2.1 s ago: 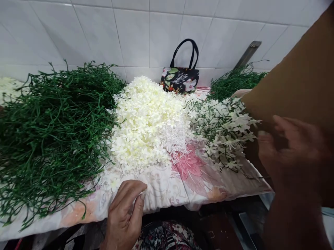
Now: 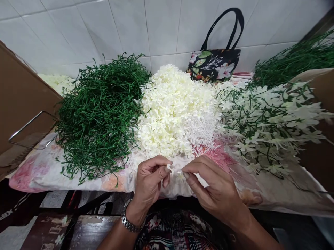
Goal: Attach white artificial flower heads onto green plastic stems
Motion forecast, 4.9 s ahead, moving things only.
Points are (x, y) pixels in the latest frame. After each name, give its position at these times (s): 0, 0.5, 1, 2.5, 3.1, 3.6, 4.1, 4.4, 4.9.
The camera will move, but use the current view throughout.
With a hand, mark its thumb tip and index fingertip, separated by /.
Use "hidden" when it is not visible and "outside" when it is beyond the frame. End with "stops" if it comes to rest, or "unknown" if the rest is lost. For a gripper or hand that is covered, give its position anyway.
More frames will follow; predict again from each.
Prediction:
white flower head: (170, 169) (174, 177) (176, 178) (191, 169) (190, 175) (180, 178) (176, 173) stops
forked green plastic stem: hidden hidden hidden (125, 140) (163, 194) (169, 195) (168, 193) (169, 186) (169, 185)
left hand: (172, 166)/(171, 165) (172, 175)/(180, 176) (176, 174)/(182, 182) (130, 136)/(132, 137) (176, 172)/(171, 175) (175, 174)/(173, 179) (177, 174)/(175, 181) stops
right hand: (189, 171)/(184, 175) (181, 175)/(177, 184) (183, 178)/(176, 174) (192, 170)/(190, 171) (192, 173)/(192, 180) (186, 175)/(185, 183) (183, 174)/(181, 181) (182, 173)/(180, 179) (180, 172)/(178, 178)

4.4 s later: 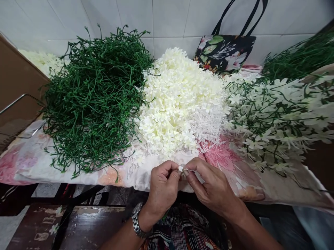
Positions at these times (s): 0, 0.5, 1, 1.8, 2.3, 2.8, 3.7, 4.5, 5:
white flower head: (181, 169) (181, 168) (186, 171) (183, 170) (183, 172) (188, 177) hidden hidden hidden
forked green plastic stem: (173, 182) (173, 182) (173, 193) (175, 179) (173, 194) (175, 191) (171, 178) (169, 181) (162, 167)
left hand: (180, 170)/(179, 179) (180, 170)/(180, 179) (181, 172)/(181, 177) (178, 170)/(182, 177) (180, 170)/(180, 178) (179, 175)/(185, 181) (166, 159)/(165, 160) (192, 196)/(185, 197) (172, 167)/(164, 169)
right hand: (189, 169)/(186, 176) (186, 169)/(184, 175) (196, 172)/(191, 172) (188, 169)/(185, 175) (188, 172)/(185, 175) (193, 174)/(192, 178) (199, 188)/(194, 172) (182, 210)/(174, 204) (213, 150)/(208, 155)

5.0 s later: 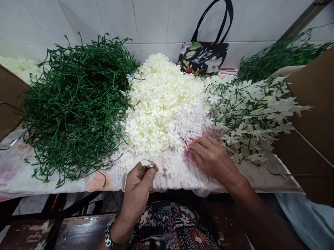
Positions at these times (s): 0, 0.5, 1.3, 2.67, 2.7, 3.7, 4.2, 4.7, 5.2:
white flower head: hidden hidden (163, 166) (158, 165) (158, 165) (153, 167) (151, 163) (159, 172) (164, 177)
forked green plastic stem: (148, 168) (166, 174) (158, 172) (158, 171) (158, 171) (155, 174) (152, 169) (152, 179) (156, 183)
white flower head: hidden hidden (169, 173) (169, 169) (170, 169) (172, 177) (171, 171) (176, 171) (172, 175)
left hand: (156, 166)/(150, 169) (162, 173)/(167, 168) (169, 173)/(166, 176) (165, 172)/(165, 176) (165, 172)/(165, 176) (165, 173)/(170, 175) (166, 169)/(166, 173) (166, 171)/(173, 173) (169, 179)/(162, 194)
right hand: (196, 148)/(192, 153) (196, 159)/(191, 164) (189, 158)/(185, 161) (177, 169)/(173, 177) (177, 169)/(174, 177) (180, 176)/(175, 183) (170, 179)/(170, 162) (181, 169)/(181, 175) (179, 172)/(174, 180)

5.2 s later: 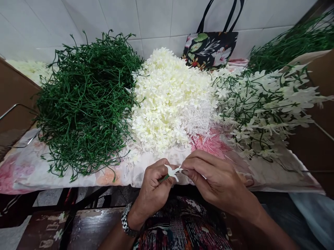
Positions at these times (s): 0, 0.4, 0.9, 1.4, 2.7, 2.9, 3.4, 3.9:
white flower head: (172, 172) (170, 167) (169, 164) (168, 168) (175, 171) (176, 172) hidden hidden
forked green plastic stem: (164, 178) (164, 173) (163, 171) (160, 174) (168, 169) (187, 166) (295, 94) hidden
white flower head: (180, 170) (177, 167) (175, 164) (177, 169) (179, 172) (207, 167) (321, 90) hidden
left hand: (177, 174)/(170, 189) (173, 170)/(168, 182) (171, 168)/(165, 181) (171, 172)/(170, 181) (173, 171)/(166, 184) (177, 175)/(179, 167) (158, 164)/(166, 161) (156, 150)/(160, 150)
right hand: (188, 167)/(182, 175) (186, 166)/(180, 175) (179, 165)/(176, 174) (182, 175)/(176, 163) (183, 170)/(179, 176) (199, 162)/(197, 169) (324, 95)/(309, 91) unknown

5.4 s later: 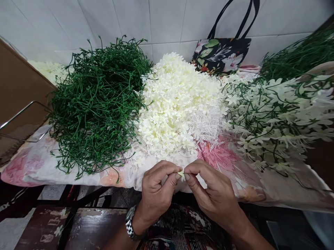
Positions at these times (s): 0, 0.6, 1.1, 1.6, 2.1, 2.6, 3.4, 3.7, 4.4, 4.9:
white flower head: (182, 174) (181, 174) (179, 174) (184, 166) (186, 169) (201, 176) (192, 179) (188, 182) (183, 175) (181, 171)
forked green plastic stem: hidden hidden hidden (112, 165) (139, 156) (182, 173) (176, 177) (179, 181) (177, 178) (176, 175)
left hand: (178, 172)/(184, 175) (178, 172)/(183, 182) (174, 173)/(183, 178) (107, 164)/(115, 160) (129, 157)/(132, 155) (176, 171)/(177, 172) (177, 176)/(181, 179) (179, 179)/(184, 184) (177, 175)/(184, 182) (177, 172)/(181, 181)
right hand: (187, 173)/(185, 180) (186, 174)/(182, 176) (183, 175)/(175, 172) (187, 168)/(183, 167) (190, 167)/(187, 169) (203, 173)/(198, 175) (199, 177)/(196, 182) (196, 180)/(192, 187) (190, 171)/(188, 179) (185, 169)/(184, 175)

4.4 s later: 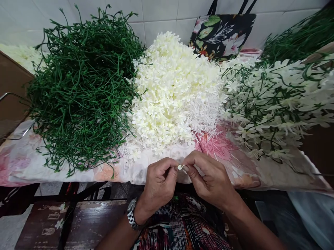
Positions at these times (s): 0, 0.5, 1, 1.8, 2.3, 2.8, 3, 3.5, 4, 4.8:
white flower head: (180, 167) (178, 164) (180, 165) (178, 166) (162, 161) (153, 168) (150, 160) (187, 133) (175, 130) (176, 148)
forked green plastic stem: (174, 170) (173, 167) (170, 168) (170, 169) (171, 173) (168, 167) (164, 156) hidden hidden (189, 143)
white flower head: hidden hidden hidden hidden hidden hidden hidden hidden (189, 133) (197, 134)
left hand: (174, 168)/(181, 174) (173, 164)/(178, 173) (173, 166)/(176, 171) (171, 163)/(173, 170) (167, 165)/(162, 166) (174, 164)/(176, 168) (170, 155)/(172, 159) (172, 141)/(184, 133) (174, 129)/(181, 131) (187, 140)/(196, 146)
right hand: (187, 163)/(186, 171) (182, 162)/(181, 168) (189, 169)/(186, 159) (186, 166)/(182, 165) (182, 172)/(175, 174) (202, 153)/(191, 152) (217, 136)/(205, 138) (216, 138)/(205, 143) (213, 140)/(207, 143) (206, 138)/(207, 139)

